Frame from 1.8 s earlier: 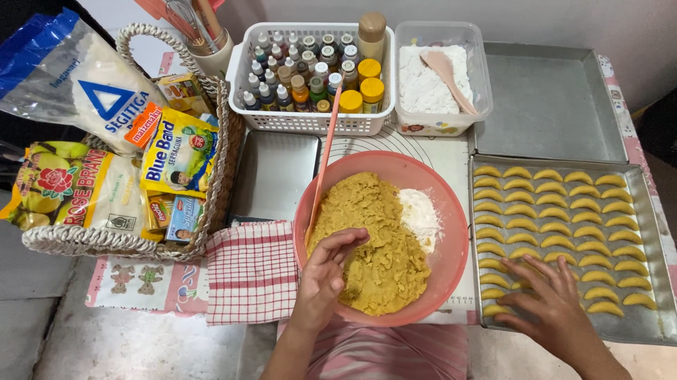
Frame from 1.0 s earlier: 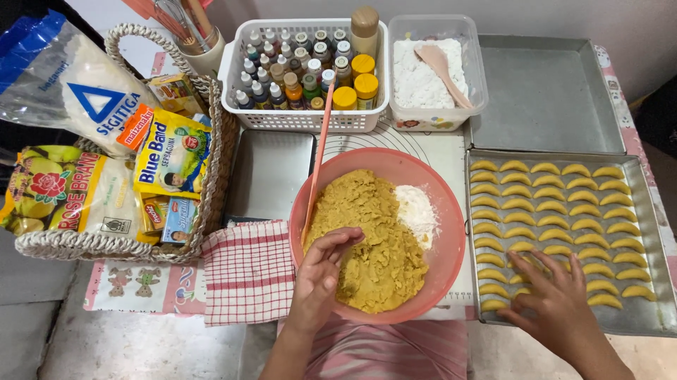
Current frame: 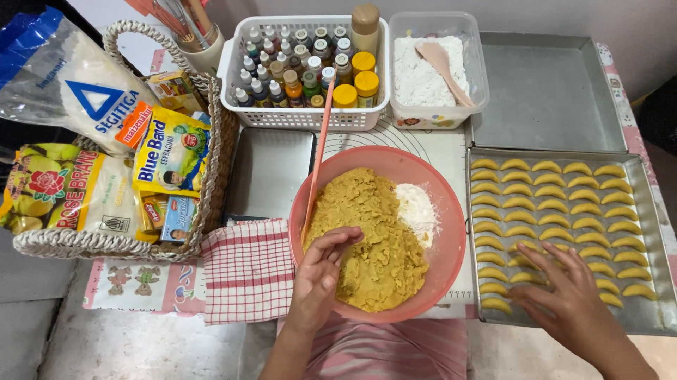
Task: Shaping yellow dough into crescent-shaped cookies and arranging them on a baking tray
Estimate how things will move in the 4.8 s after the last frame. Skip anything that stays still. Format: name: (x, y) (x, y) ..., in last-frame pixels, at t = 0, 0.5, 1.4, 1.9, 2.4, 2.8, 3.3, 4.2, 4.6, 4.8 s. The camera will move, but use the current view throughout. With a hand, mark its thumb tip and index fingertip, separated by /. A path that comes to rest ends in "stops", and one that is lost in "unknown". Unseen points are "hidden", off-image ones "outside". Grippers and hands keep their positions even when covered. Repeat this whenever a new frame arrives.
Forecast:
left hand: (333, 276)/(346, 239) (331, 274)/(346, 239) (332, 272)/(345, 239) (289, 255)/(312, 251) (290, 247)/(314, 243) (299, 245)/(317, 244) stops
right hand: (516, 301)/(512, 297) (509, 302)/(486, 302) (509, 313)/(511, 302) (469, 298)/(461, 278) (388, 229)/(371, 209) (381, 218)/(380, 215) (377, 204)/(371, 194) (378, 201)/(365, 189) (380, 208)/(366, 199) (371, 208)/(366, 201)

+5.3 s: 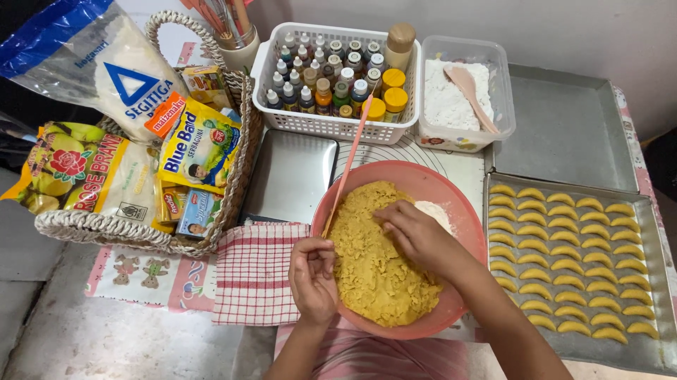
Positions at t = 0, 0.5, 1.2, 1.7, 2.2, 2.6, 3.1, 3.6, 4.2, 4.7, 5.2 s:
small piece of yellow cookie dough: hidden hidden hidden hidden hidden (395, 223) (426, 269) (387, 294) (347, 278) (316, 265) (320, 264)
left hand: (301, 258)/(329, 246) (306, 256)/(333, 249) (309, 255)/(335, 250) (313, 255)/(337, 252) (313, 255)/(337, 253) (313, 255)/(337, 252) (358, 267)/(378, 255) (376, 255)/(408, 250) (372, 265)/(380, 255) (283, 239)/(312, 219) (301, 232)/(319, 220)
right hand: (388, 226)/(375, 215) (373, 244)/(359, 228) (361, 248)/(355, 234) (361, 248)/(361, 236) (369, 234)/(368, 231) (398, 221)/(386, 207) (428, 278)/(414, 261) (394, 336)/(399, 278) (369, 367)/(378, 290) (371, 254)/(358, 240) (365, 241)/(366, 236)

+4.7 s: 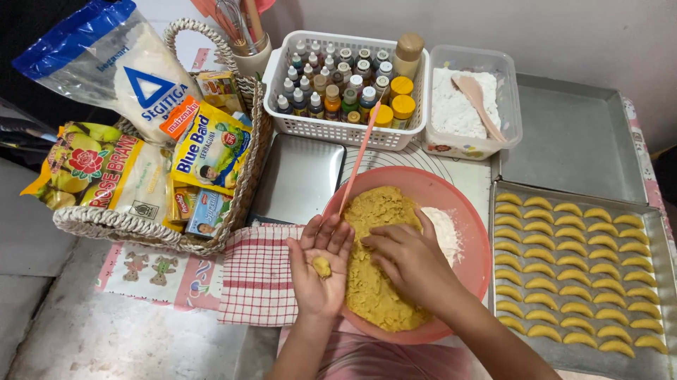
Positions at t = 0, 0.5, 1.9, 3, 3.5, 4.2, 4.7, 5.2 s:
left hand: (290, 239)/(319, 220) (308, 233)/(326, 221) (301, 244)/(321, 235) (370, 265)/(401, 228) (392, 253)/(425, 216) (382, 262)/(423, 242) (374, 259)/(420, 242) (388, 258)/(423, 238)
right hand: (377, 256)/(364, 242) (371, 243)/(372, 239) (362, 270)/(361, 258) (393, 341)/(385, 264) (376, 376)/(337, 304) (346, 374)/(311, 294) (347, 373)/(317, 289) (403, 329)/(350, 265)

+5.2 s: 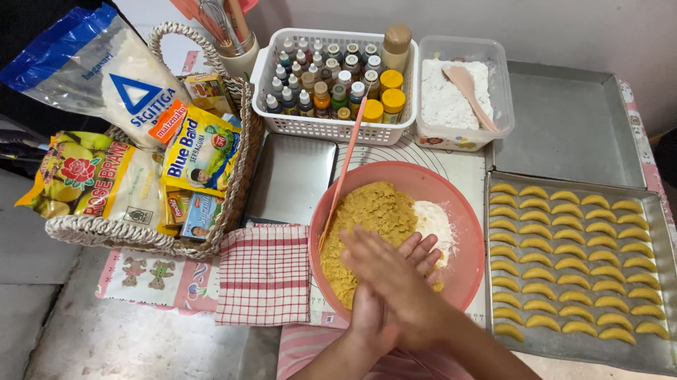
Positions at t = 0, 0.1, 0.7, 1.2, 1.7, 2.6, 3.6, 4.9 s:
small piece of yellow cookie dough: hidden hidden (374, 288) (374, 286) (352, 283) hidden hidden (382, 298)
left hand: (381, 253)/(416, 232) (366, 242)/(399, 221) (364, 248)/(379, 229) (360, 247)/(378, 230) (332, 246)/(353, 224) (341, 256)/(396, 223) (349, 240)/(395, 218) (361, 246)/(396, 228)
right hand: (390, 324)/(339, 262) (343, 352)/(302, 317) (381, 301)/(384, 290) (386, 295)/(387, 293) (420, 282)/(403, 265) (331, 376)/(300, 298) (353, 346)/(346, 249) (380, 282)/(350, 205)

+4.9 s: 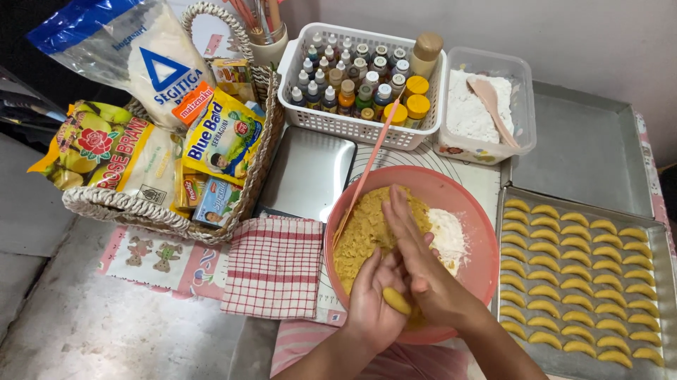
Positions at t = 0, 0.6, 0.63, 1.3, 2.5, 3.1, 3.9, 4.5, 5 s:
small piece of yellow cookie dough: (397, 301) (398, 297) (398, 295) (395, 294) (383, 284) (383, 288) (381, 295) (407, 331) (411, 336)
left hand: (380, 248)/(416, 232) (385, 247)/(422, 233) (384, 246)/(421, 233) (371, 242)/(414, 221) (351, 242)/(391, 215) (366, 251)/(417, 225) (333, 291)/(376, 241) (406, 340)/(437, 313) (412, 357)/(436, 317)
right hand: (418, 285)/(382, 205) (442, 277)/(398, 203) (445, 280)/(398, 203) (430, 295)/(372, 215) (466, 310)/(400, 237) (399, 371)/(352, 283) (375, 309)/(378, 276) (411, 322)/(410, 312) (410, 331)/(413, 315)

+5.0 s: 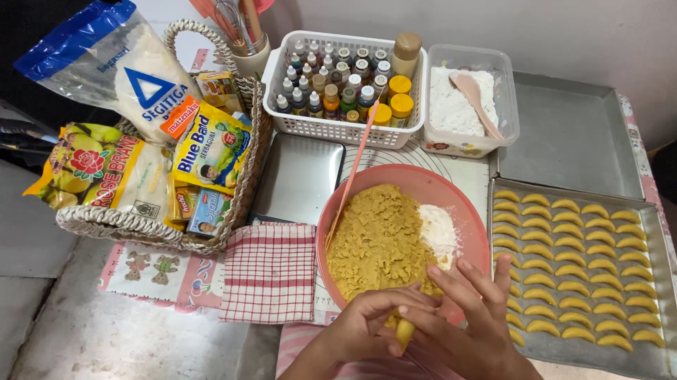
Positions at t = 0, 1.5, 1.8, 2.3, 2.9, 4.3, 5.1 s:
small piece of yellow cookie dough: (404, 332) (549, 343) stops
left hand: (403, 352)/(427, 312) (389, 297)/(395, 247) (390, 297)/(398, 252) (392, 298)/(402, 260) (391, 296)/(400, 260) (377, 288)/(396, 266) (312, 259)/(350, 246)
right hand: (401, 327)/(403, 311) (548, 353)/(546, 337) (549, 353)/(550, 338) (555, 353)/(559, 336) (588, 341)/(567, 329) (592, 348)/(575, 330) (372, 278)/(359, 248)

